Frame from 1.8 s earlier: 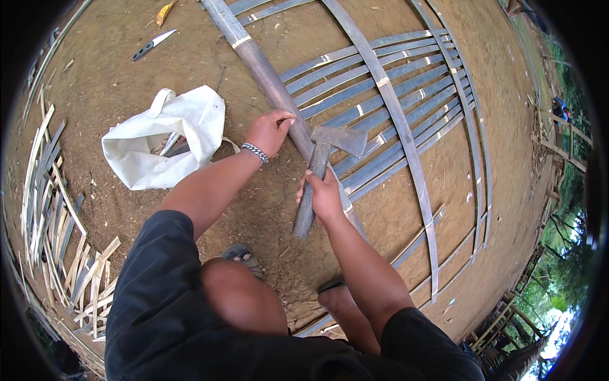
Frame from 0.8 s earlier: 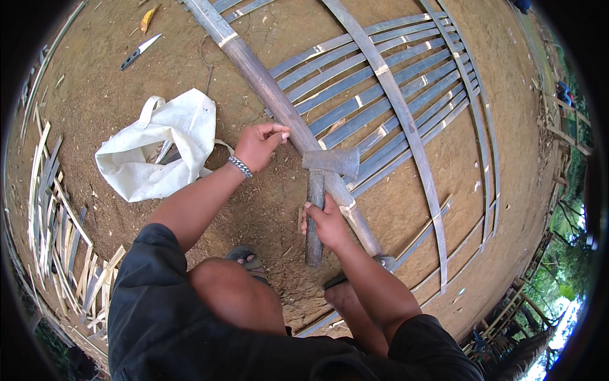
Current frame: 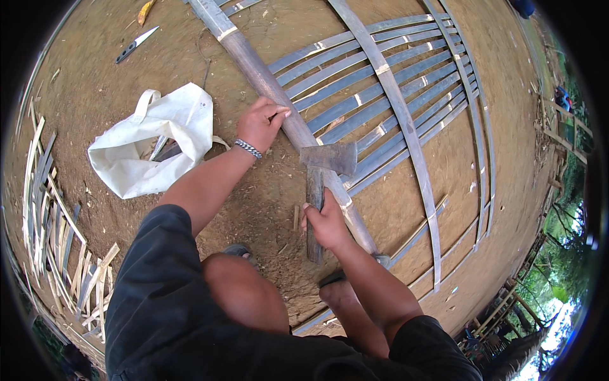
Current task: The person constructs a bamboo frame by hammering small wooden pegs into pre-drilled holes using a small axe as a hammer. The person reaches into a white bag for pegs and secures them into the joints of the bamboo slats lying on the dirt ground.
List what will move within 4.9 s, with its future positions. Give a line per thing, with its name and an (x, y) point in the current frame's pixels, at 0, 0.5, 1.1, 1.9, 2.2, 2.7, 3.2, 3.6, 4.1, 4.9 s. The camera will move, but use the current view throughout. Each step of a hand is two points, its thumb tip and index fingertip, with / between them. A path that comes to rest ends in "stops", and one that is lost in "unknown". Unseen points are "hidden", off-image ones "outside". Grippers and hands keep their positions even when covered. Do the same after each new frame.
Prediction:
small axe with wooden handle: (317, 179) (307, 142) (319, 144) (325, 150) (343, 153) (351, 157) (322, 152) (306, 145) (334, 158) (334, 187)
small thin peg: (288, 111) (288, 113) (277, 100) hidden hidden hidden hidden hidden hidden hidden
left hand: (285, 113)/(285, 109) (286, 114)/(284, 111) (276, 104)/(279, 98) (286, 53)/(284, 35) (283, 53)/(282, 35) (284, 54)/(284, 35) (284, 53)/(284, 35) (283, 55)/(283, 37) (275, 48)/(272, 35) (167, 168)/(163, 156)
right hand: (305, 204)/(309, 194) (302, 158)/(317, 137) (311, 163)/(325, 139) (306, 161)/(315, 149) (310, 163)/(312, 157) (308, 164)/(315, 152) (303, 164)/(309, 152) (301, 164)/(312, 147) (327, 179)/(339, 163) (321, 204)/(327, 196)

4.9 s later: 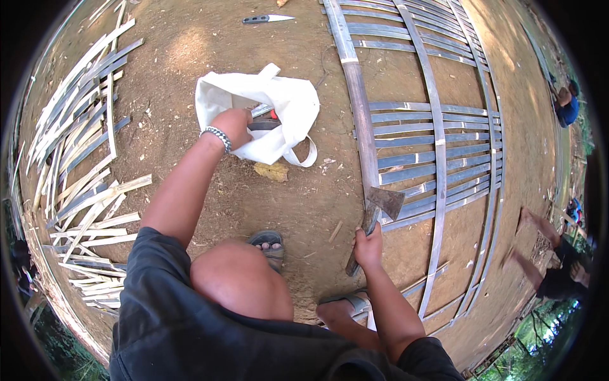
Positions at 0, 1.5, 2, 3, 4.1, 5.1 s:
small axe with wooden handle: (373, 219) (354, 232) (375, 213) (367, 187) (376, 193) (374, 190)
left hand: (248, 137)/(247, 124) (236, 105)/(233, 103) (236, 105)/(233, 102) (236, 107)/(236, 101) (227, 105)/(225, 105) (352, 159)/(351, 156)
right hand: (358, 229)/(364, 224) (339, 244)/(345, 240) (364, 211)/(363, 213) (372, 178)/(365, 180) (375, 185)/(369, 182) (369, 185)/(366, 185)

